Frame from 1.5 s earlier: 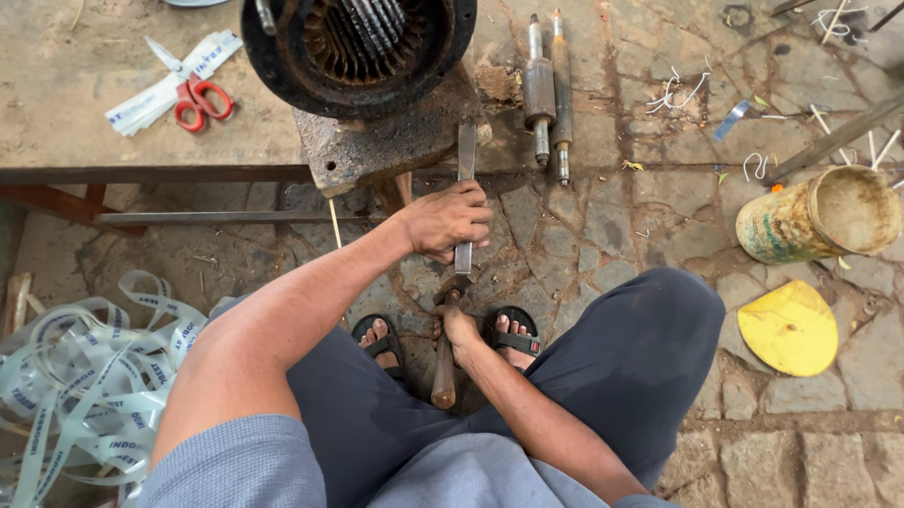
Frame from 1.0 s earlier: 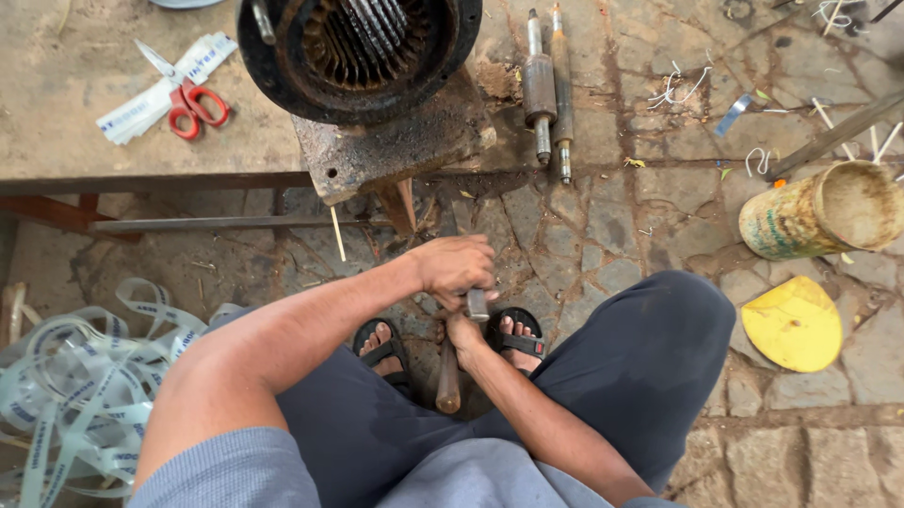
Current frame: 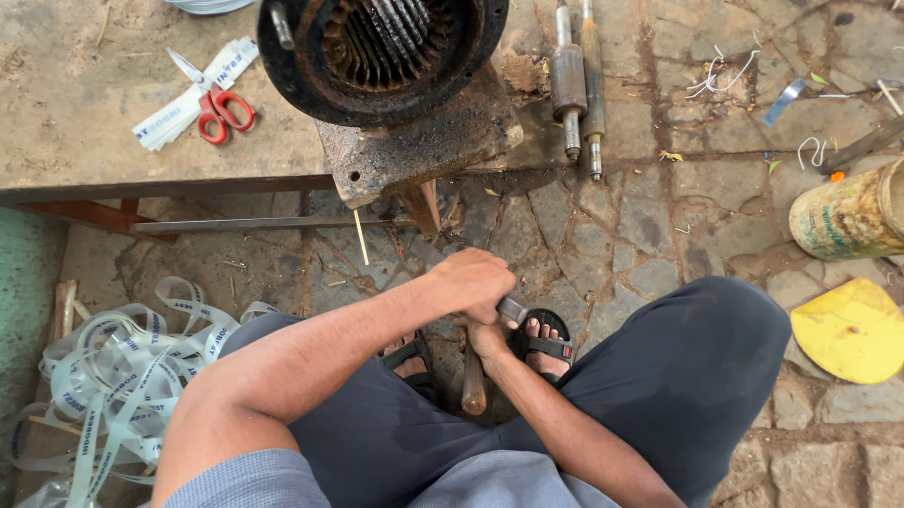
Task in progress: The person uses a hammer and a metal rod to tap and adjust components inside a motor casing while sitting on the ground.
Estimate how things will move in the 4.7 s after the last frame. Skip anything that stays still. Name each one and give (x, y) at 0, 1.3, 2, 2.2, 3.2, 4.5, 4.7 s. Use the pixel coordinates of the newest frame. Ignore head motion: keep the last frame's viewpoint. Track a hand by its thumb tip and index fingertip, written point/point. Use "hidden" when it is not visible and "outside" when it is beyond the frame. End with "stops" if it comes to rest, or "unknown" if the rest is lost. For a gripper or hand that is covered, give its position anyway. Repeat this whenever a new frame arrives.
flat steel chisel bar: (476, 285) (475, 289) (385, 185) (347, 172) (359, 158) (349, 161) (345, 154)
rusty hammer with wooden handle: (476, 349) (475, 349) (523, 275) (462, 303) (438, 312) (416, 288) (433, 305)
left hand: (483, 312)/(484, 300) (476, 312)/(482, 298) (456, 230)/(406, 238) (409, 196)/(368, 212) (407, 167)/(381, 188) (391, 165)/(373, 184) (389, 168)/(367, 189)
right hand: (465, 315)/(458, 316) (464, 316)/(454, 324) (486, 284)/(489, 278) (434, 303)/(437, 291) (435, 276)/(425, 288) (413, 287)/(418, 294) (412, 280)/(419, 290)

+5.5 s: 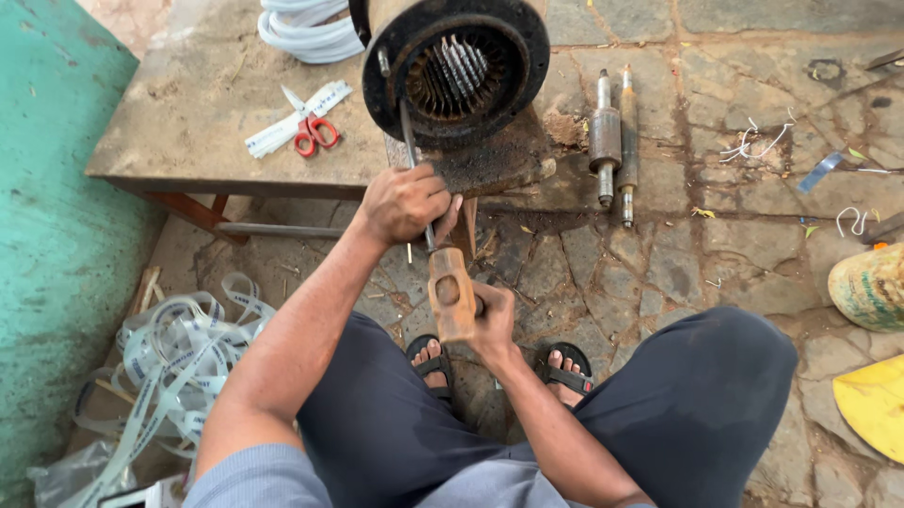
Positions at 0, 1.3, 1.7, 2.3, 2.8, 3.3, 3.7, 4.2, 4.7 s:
flat steel chisel bar: (417, 175) (448, 192) (453, 189) (461, 190) (467, 182) (462, 183) (467, 185) (469, 179) (475, 177)
rusty hammer with wooden handle: (456, 296) (509, 358) (508, 342) (506, 316) (514, 318) (513, 283) (518, 290) (516, 337) (526, 278)
left hand: (453, 192)/(431, 209) (497, 214)/(467, 217) (480, 226)/(471, 215) (487, 227)/(477, 214) (493, 220)/(483, 210) (496, 217)/(483, 209) (510, 227)/(487, 210) (510, 224)/(489, 209) (516, 221)/(496, 206)
right hand: (449, 304)/(453, 307) (468, 300)/(478, 314) (472, 299)/(482, 306) (468, 303)/(483, 292) (476, 305)/(491, 305) (478, 288)/(492, 294) (479, 289)/(494, 283) (482, 304)/(492, 294) (490, 287)/(502, 299)

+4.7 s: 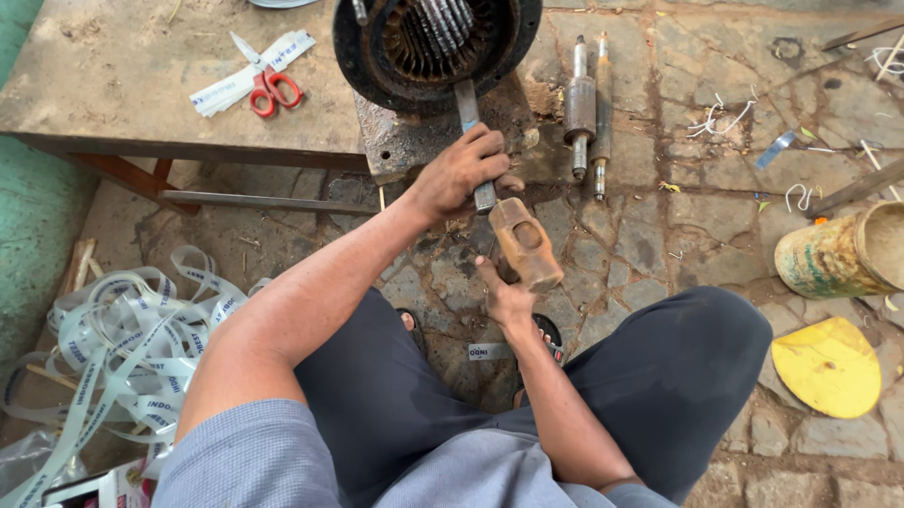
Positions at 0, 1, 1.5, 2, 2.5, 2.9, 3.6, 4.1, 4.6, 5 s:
flat steel chisel bar: (476, 145) (476, 155) (470, 156) (445, 163) (451, 160) (458, 187) (461, 212) (463, 207) stops
rusty hammer with wooden handle: (520, 251) (515, 274) (512, 264) (506, 318) (500, 254) (526, 253) (468, 323) stops
left hand: (519, 192)/(498, 177) (520, 200)/(498, 184) (516, 194)/(494, 183) (494, 188)/(466, 190) (495, 176)/(469, 189) (505, 208)/(474, 216) (504, 243)/(475, 245) (509, 240)/(479, 239) stops
right hand: (483, 261)/(496, 273) (488, 274)/(503, 257) (480, 263)/(492, 253) (468, 280)/(475, 281) (471, 271)/(480, 254) (487, 262)/(494, 267) (466, 302)/(463, 311) (458, 302)/(456, 307) (452, 306)/(451, 310) (449, 308)/(450, 313)

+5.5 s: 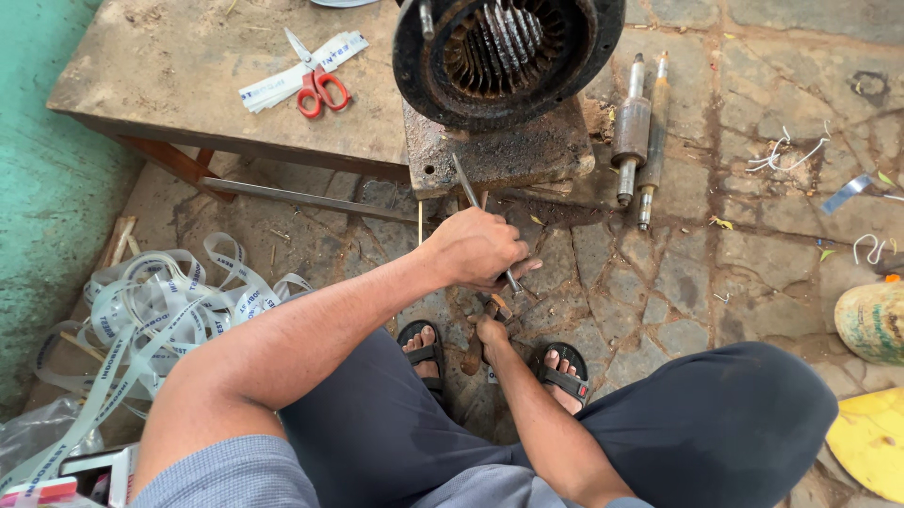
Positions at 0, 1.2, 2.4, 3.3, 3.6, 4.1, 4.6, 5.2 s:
flat steel chisel bar: (484, 223) (481, 223) (475, 223) (461, 128) (455, 120) (458, 129) (465, 126) (474, 123)
rusty hammer with wooden handle: (483, 329) (481, 332) (470, 338) (490, 286) (474, 352) (467, 347) (506, 371) (507, 279)
left hand: (530, 268)/(495, 261) (530, 270)/(496, 261) (525, 269)/(489, 260) (519, 174)/(481, 167) (516, 155)/(465, 158) (522, 158)/(473, 165) (524, 150)/(487, 164) (528, 160)/(490, 165)
right hand: (469, 314)/(468, 319) (467, 319)/(469, 327) (458, 324)/(463, 338) (471, 282)/(489, 262) (466, 321)/(468, 310) (477, 285)/(488, 303) (492, 280)/(502, 301) (489, 276)/(496, 278)

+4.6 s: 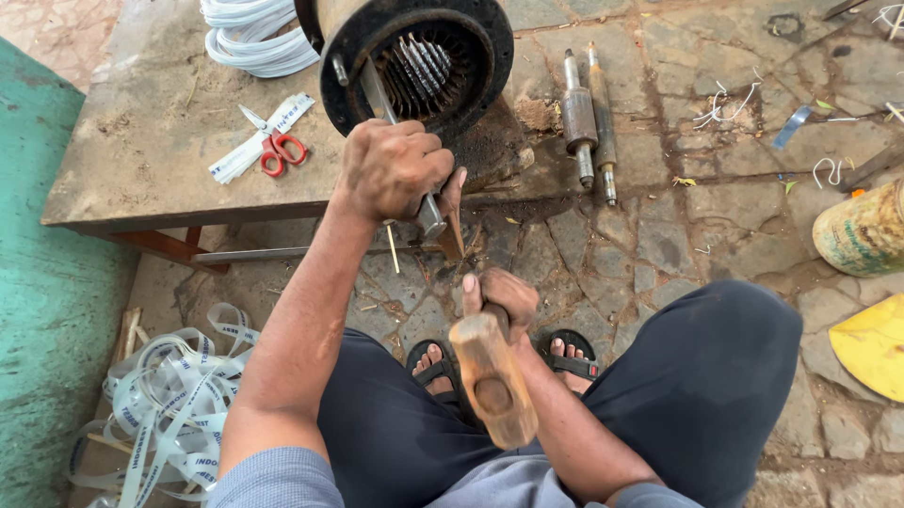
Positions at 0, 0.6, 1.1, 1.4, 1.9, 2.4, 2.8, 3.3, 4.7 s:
flat steel chisel bar: (401, 147) (409, 144) (434, 134) (432, 138) (389, 176) (430, 227) (430, 221) (435, 223) (470, 344)
rusty hammer with wooden handle: (493, 367) (479, 282) (510, 314) (513, 297) (485, 303) (561, 337) (559, 345) (550, 367) (490, 360)
left hand: (458, 158)/(429, 176) (464, 165)/(432, 177) (497, 152)/(459, 160) (494, 154)/(453, 168) (435, 187)/(415, 202) (467, 242)/(445, 245) (468, 241)/(447, 244) (461, 255)/(451, 243) (474, 377)/(481, 366)
right hand: (463, 283)/(478, 302) (461, 281)/(469, 282) (481, 293)/(495, 274) (480, 297)/(488, 280) (464, 289)/(474, 287) (509, 281)/(501, 304) (512, 286)/(506, 310) (497, 295)/(493, 313) (476, 344)/(480, 358)

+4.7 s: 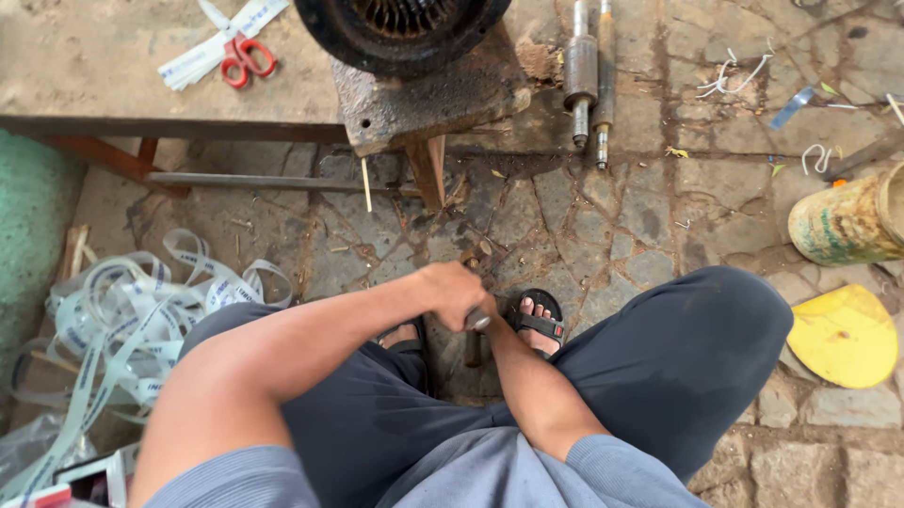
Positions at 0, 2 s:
flat steel chisel bar: (456, 294) (364, 300)
rusty hammer with wooden handle: (473, 310) (392, 275)
cylindrical motor casing with black flange: (403, 17) outside
right hand: (460, 294)/(463, 309) outside

